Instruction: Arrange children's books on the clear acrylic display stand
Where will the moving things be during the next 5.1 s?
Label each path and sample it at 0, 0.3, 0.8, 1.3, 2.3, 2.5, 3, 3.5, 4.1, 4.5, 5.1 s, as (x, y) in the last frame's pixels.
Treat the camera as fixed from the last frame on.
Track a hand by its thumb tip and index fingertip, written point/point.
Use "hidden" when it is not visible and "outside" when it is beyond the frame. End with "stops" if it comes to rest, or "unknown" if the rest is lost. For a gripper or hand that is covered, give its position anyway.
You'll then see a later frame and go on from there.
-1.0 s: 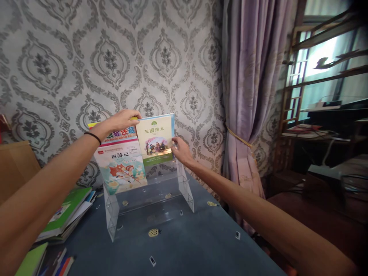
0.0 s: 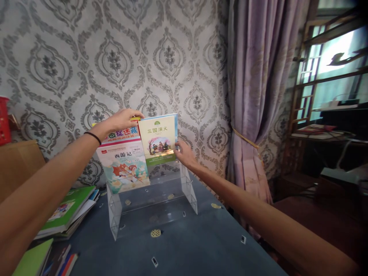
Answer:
left hand: (137, 124)/(144, 120) (138, 124)/(144, 120) (137, 124)/(144, 120) (137, 124)/(143, 121) (132, 125)/(136, 118) (133, 124)/(133, 122) (132, 123)/(129, 125) (133, 122)/(131, 125) (133, 124)/(134, 125) (131, 122)/(134, 123) (124, 118)/(130, 118)
right hand: (175, 150)/(171, 146) (174, 150)/(172, 147) (176, 150)/(173, 144) (178, 150)/(176, 141) (167, 136)/(160, 128) (157, 128)/(150, 123) (155, 123)/(148, 120) (157, 125)/(149, 120) (156, 126)/(147, 119) (155, 126)/(147, 119) (144, 125)/(137, 122)

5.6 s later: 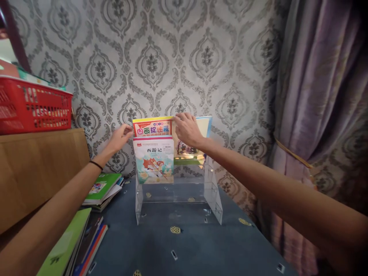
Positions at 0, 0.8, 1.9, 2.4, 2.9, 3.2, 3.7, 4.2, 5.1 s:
left hand: (134, 132)/(133, 132) (135, 128)/(136, 131) (142, 198)/(149, 202) unknown
right hand: (178, 126)/(171, 121) (188, 147)/(179, 137) (168, 221)/(160, 213) (147, 255)/(138, 247) (147, 250)/(140, 250) (151, 247)/(144, 243) (183, 139)/(175, 132) (179, 127)/(175, 122) (172, 125)/(175, 120)

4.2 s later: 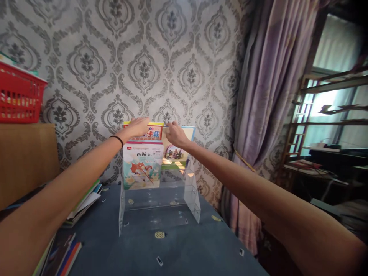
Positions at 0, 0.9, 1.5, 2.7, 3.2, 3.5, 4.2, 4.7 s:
left hand: (147, 128)/(148, 128) (144, 128)/(147, 129) (145, 129)/(147, 128) (130, 133)/(133, 138) (130, 131)/(135, 136) (128, 129)/(134, 134) (128, 131)/(135, 133) (128, 130)/(136, 131)
right hand: (170, 133)/(165, 128) (163, 131)/(166, 126) (167, 132)/(166, 127) (160, 130)/(161, 120) (162, 129)/(159, 122) (162, 131)/(158, 125) (175, 132)/(172, 124) (166, 138)/(163, 132)

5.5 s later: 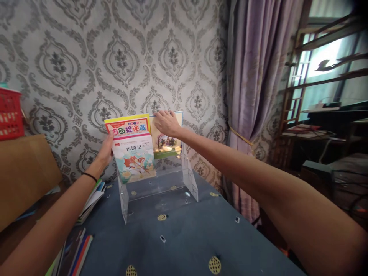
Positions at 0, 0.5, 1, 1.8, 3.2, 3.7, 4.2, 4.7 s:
left hand: (115, 129)/(122, 131) (125, 144)/(121, 138) (123, 144)/(123, 137) (123, 146)/(120, 138) (107, 128)/(113, 131) (107, 130)/(113, 132) (103, 137)/(110, 136) (110, 146)/(114, 144)
right hand: (156, 123)/(153, 116) (152, 136)/(152, 114) (142, 122)/(144, 113) (134, 123)/(132, 115) (111, 127)/(112, 127) (111, 126)/(110, 125) (129, 130)/(126, 117) (143, 142)/(146, 132)

